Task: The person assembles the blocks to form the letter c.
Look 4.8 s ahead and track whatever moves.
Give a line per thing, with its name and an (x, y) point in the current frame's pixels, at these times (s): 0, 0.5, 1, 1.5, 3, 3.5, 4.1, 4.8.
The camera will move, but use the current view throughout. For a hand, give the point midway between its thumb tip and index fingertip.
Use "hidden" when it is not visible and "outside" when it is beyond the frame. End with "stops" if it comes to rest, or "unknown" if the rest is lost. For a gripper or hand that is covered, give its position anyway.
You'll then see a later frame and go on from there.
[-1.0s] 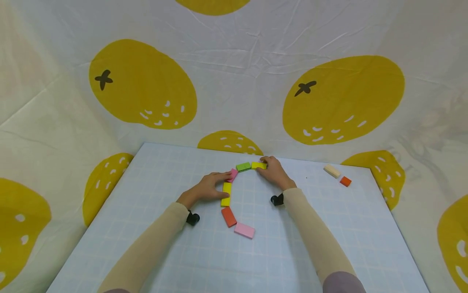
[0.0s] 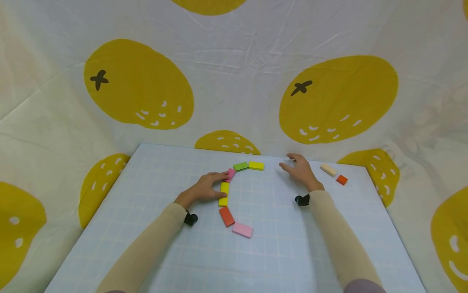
plain wooden block: (328, 170) (328, 170) (328, 170) (328, 168) (319, 175) (307, 185) (295, 203) (295, 209)
right hand: (284, 160) (304, 161) (322, 163) (325, 165) (315, 174) (304, 185) (291, 203) (291, 209)

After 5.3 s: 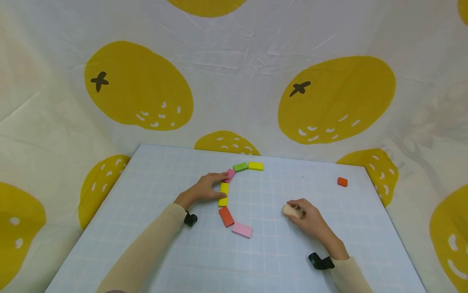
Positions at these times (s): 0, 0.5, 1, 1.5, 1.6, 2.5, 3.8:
plain wooden block: (292, 212) (284, 217) (274, 223) (269, 228) (268, 229) (263, 234) (263, 233)
right hand: (288, 212) (280, 219) (270, 226) (264, 231) (262, 233) (257, 237) (256, 237)

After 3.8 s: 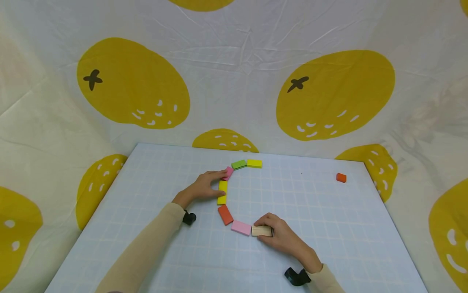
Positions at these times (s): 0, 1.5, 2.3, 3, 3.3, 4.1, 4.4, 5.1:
right hand: (255, 235) (277, 211) (298, 193) (324, 177) (331, 173) (341, 171) (341, 172) (342, 176)

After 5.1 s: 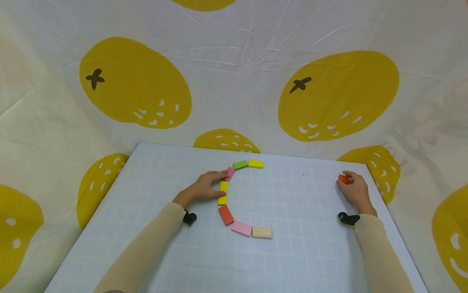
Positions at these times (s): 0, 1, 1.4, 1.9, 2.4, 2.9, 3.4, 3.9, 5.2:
small red-orange block: (344, 179) (342, 184) (335, 187) (321, 193) (315, 197) (306, 204) (295, 213) (287, 221) (280, 231)
right hand: (344, 178) (343, 185) (335, 187) (321, 195) (315, 199) (307, 205) (294, 216) (286, 225) (278, 235)

